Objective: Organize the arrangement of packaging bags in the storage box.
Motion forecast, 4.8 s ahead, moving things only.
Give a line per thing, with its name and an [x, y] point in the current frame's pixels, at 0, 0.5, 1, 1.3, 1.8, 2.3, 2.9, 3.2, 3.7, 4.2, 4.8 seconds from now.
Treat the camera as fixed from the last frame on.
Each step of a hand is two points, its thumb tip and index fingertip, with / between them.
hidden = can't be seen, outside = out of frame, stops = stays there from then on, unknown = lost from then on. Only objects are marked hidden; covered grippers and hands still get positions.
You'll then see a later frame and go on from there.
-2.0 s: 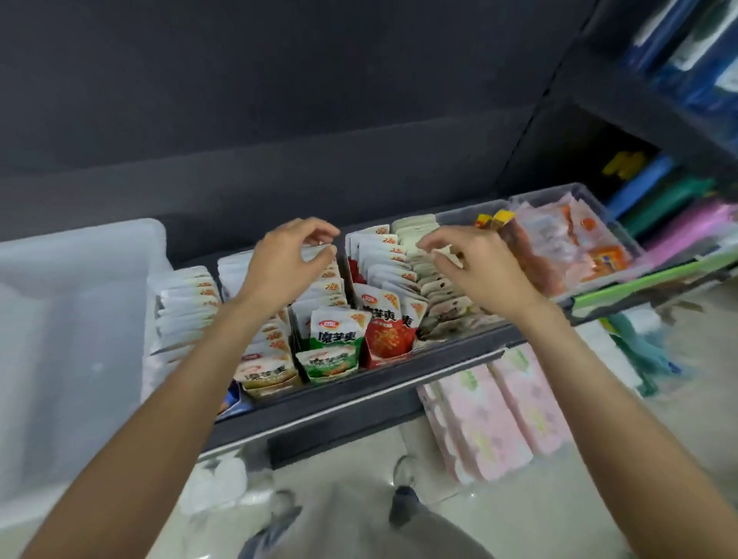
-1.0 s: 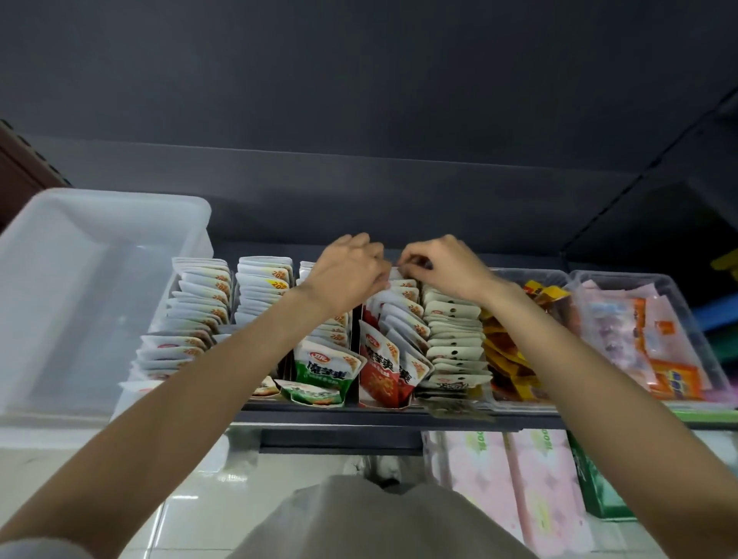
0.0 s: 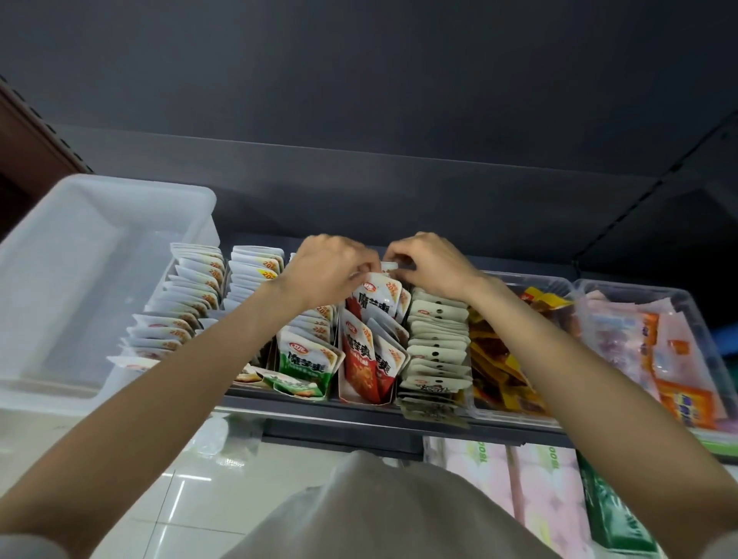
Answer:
row of red and white snack packets: [375, 334] [376, 337] [374, 337] [376, 338] [372, 337] [373, 337] [375, 347] [375, 349] [374, 347] [376, 343] [373, 319]
left hand: [366, 270]/[376, 266] [363, 279]/[377, 272] [372, 341]/[394, 302] [387, 333]/[386, 314] [372, 317]/[375, 279] [372, 300]/[359, 257] [367, 324]/[355, 287] [373, 327]/[372, 299] [373, 322]/[376, 309] [364, 322]/[366, 315] [384, 366]/[387, 316]
right hand: [390, 269]/[385, 264] [383, 294]/[394, 288] [387, 287]/[379, 279] [380, 284]/[377, 279] [375, 278]/[374, 273] [377, 267]/[376, 270] [362, 308]/[370, 289] [383, 297]/[364, 287] [372, 303]/[378, 296] [375, 297]/[373, 284] [368, 290]/[383, 286]

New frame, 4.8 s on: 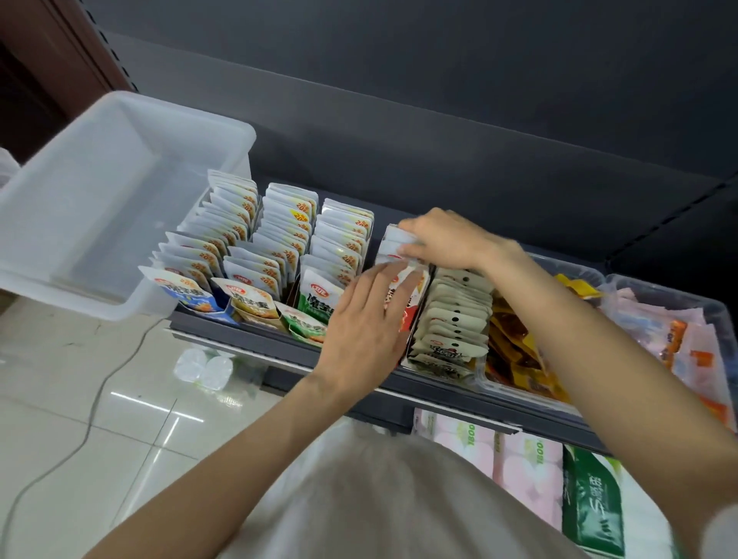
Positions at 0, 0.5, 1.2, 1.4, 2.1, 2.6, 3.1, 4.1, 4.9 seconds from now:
row of red and white snack packets: [398, 277] [396, 287] [397, 282] [397, 282] [410, 285] [397, 289] [401, 275] [411, 265] [411, 271]
left hand: [402, 322]/[415, 272] [369, 340]/[390, 306] [390, 311]/[400, 307] [394, 325]/[392, 300] [419, 263]/[417, 216] [392, 253]/[411, 236] [390, 237]/[403, 199] [433, 270]/[412, 215] [422, 267]/[396, 215]
right hand: [397, 248]/[413, 246] [394, 232]/[419, 249] [409, 221]/[425, 235] [411, 213]/[424, 228] [437, 222]/[419, 220] [421, 240]/[427, 233] [442, 228]/[436, 193] [415, 224]/[408, 219] [428, 230]/[416, 220]

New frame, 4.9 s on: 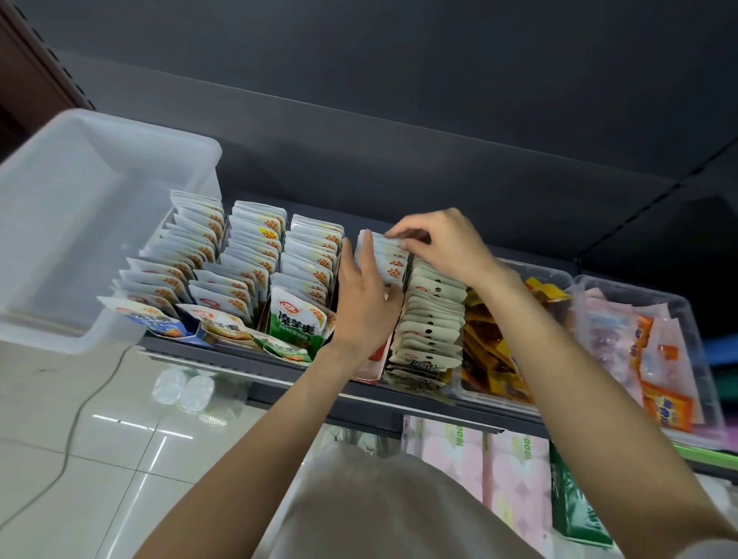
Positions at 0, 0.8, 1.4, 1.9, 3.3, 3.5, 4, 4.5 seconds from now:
row of red and white snack packets: [385, 282] [384, 285] [387, 282] [368, 295] [350, 295] stops
left hand: [394, 279]/[366, 228] [389, 265]/[363, 230] [388, 266]/[356, 233] [412, 289]/[397, 240] [294, 248]/[299, 230] [298, 240]/[305, 223] [298, 242]/[291, 237] [303, 237]/[306, 225]
right hand: [399, 242]/[386, 233] [397, 258]/[389, 240] [397, 232]/[390, 236] [409, 229]/[400, 209] [324, 229]/[323, 223] [324, 227]/[323, 223] [330, 223]/[327, 213] [305, 272]/[316, 243]

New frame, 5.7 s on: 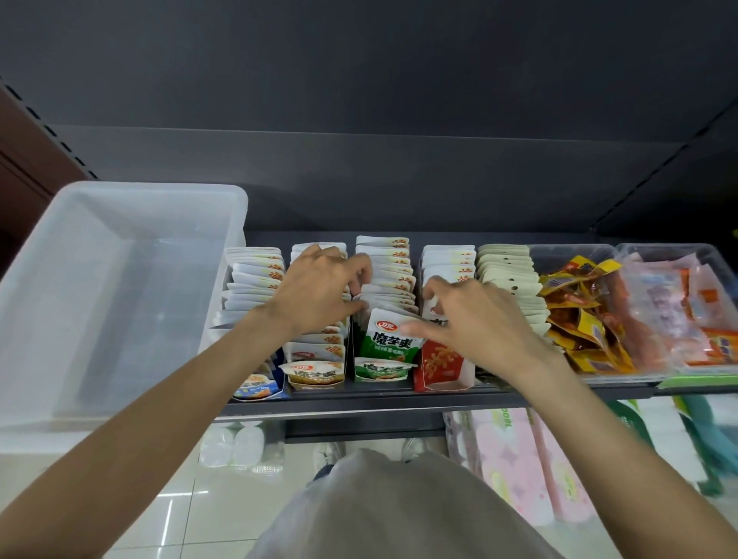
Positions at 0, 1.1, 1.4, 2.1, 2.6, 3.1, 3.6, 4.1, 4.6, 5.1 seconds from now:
left hand: [369, 300]/[366, 276] [366, 279]/[369, 274] [370, 292]/[373, 279] [365, 277]/[359, 271] [335, 289]/[346, 271] [406, 333]/[371, 287] [409, 319]/[374, 287] [393, 307]/[370, 274] [384, 290]/[359, 265] [383, 282]/[358, 253]
right hand: [397, 324]/[425, 296] [415, 308]/[416, 289] [412, 316]/[407, 300] [396, 295]/[397, 294] [385, 343]/[386, 286] [387, 340]/[378, 284] [417, 329]/[401, 295] [396, 346]/[406, 284] [393, 317]/[409, 267] [416, 291]/[407, 259]

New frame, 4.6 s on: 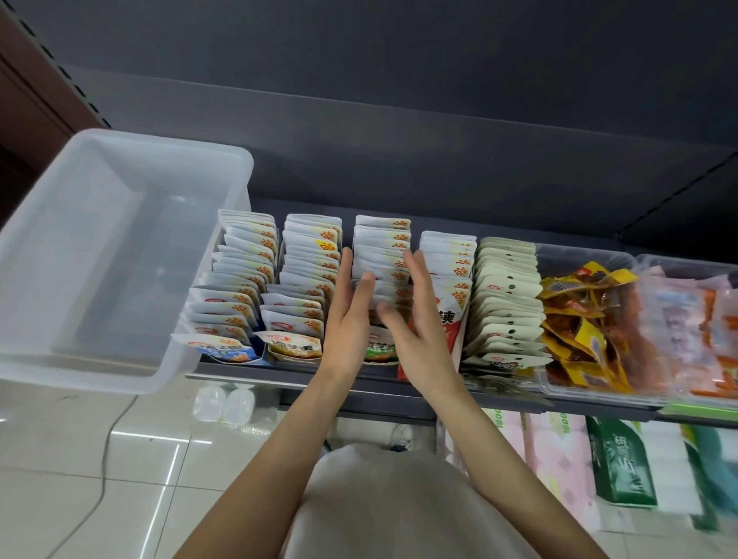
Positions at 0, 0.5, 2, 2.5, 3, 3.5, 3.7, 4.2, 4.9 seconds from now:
row of green and white snack packets: [382, 289] [382, 290] [378, 290] [383, 287] [386, 291] [396, 294] [396, 294] [389, 291] [395, 287]
left hand: [369, 271]/[351, 243] [369, 262]/[349, 229] [389, 308]/[350, 271] [388, 283]/[347, 247] [383, 243]/[367, 214] [393, 253]/[368, 214] [401, 251]/[370, 213] [414, 332]/[353, 267] [425, 275]/[350, 224]
right hand: [376, 299]/[400, 250] [404, 276]/[398, 241] [390, 271]/[390, 272] [422, 257]/[408, 242] [390, 243]/[383, 203] [402, 216]/[399, 230] [401, 220]/[395, 232] [382, 246]/[380, 205] [379, 266]/[378, 231]

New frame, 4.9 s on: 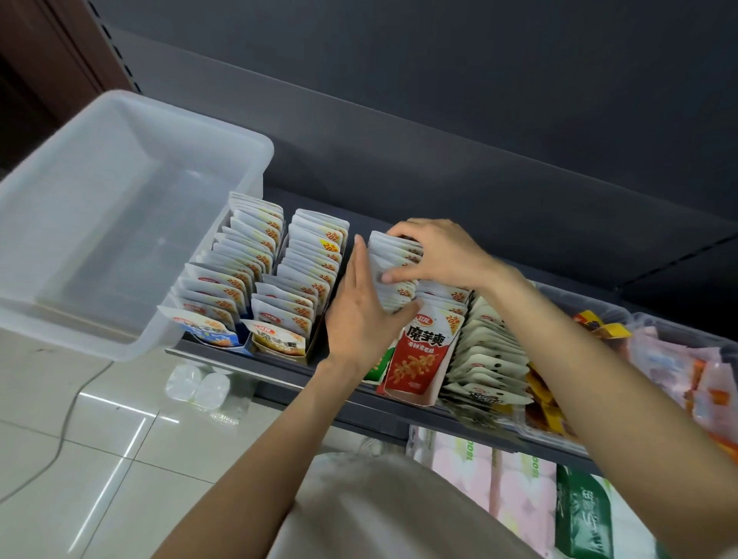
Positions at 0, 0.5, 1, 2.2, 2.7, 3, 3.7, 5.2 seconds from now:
row of green and white snack packets: [390, 300] [390, 299] [389, 310] [376, 314] stops
left hand: [422, 293]/[357, 229] [429, 272]/[368, 216] [430, 249]/[387, 200] [346, 275]/[346, 236] [272, 234]/[280, 222] [305, 240]/[318, 229] [294, 255]/[304, 250] [303, 231]/[309, 219]
right hand: [378, 276]/[383, 241] [388, 234]/[385, 236] [398, 233]/[393, 241] [417, 295]/[415, 257] [325, 230]/[331, 200] [335, 225]/[332, 214] [341, 224]/[333, 220] [320, 268]/[329, 242]

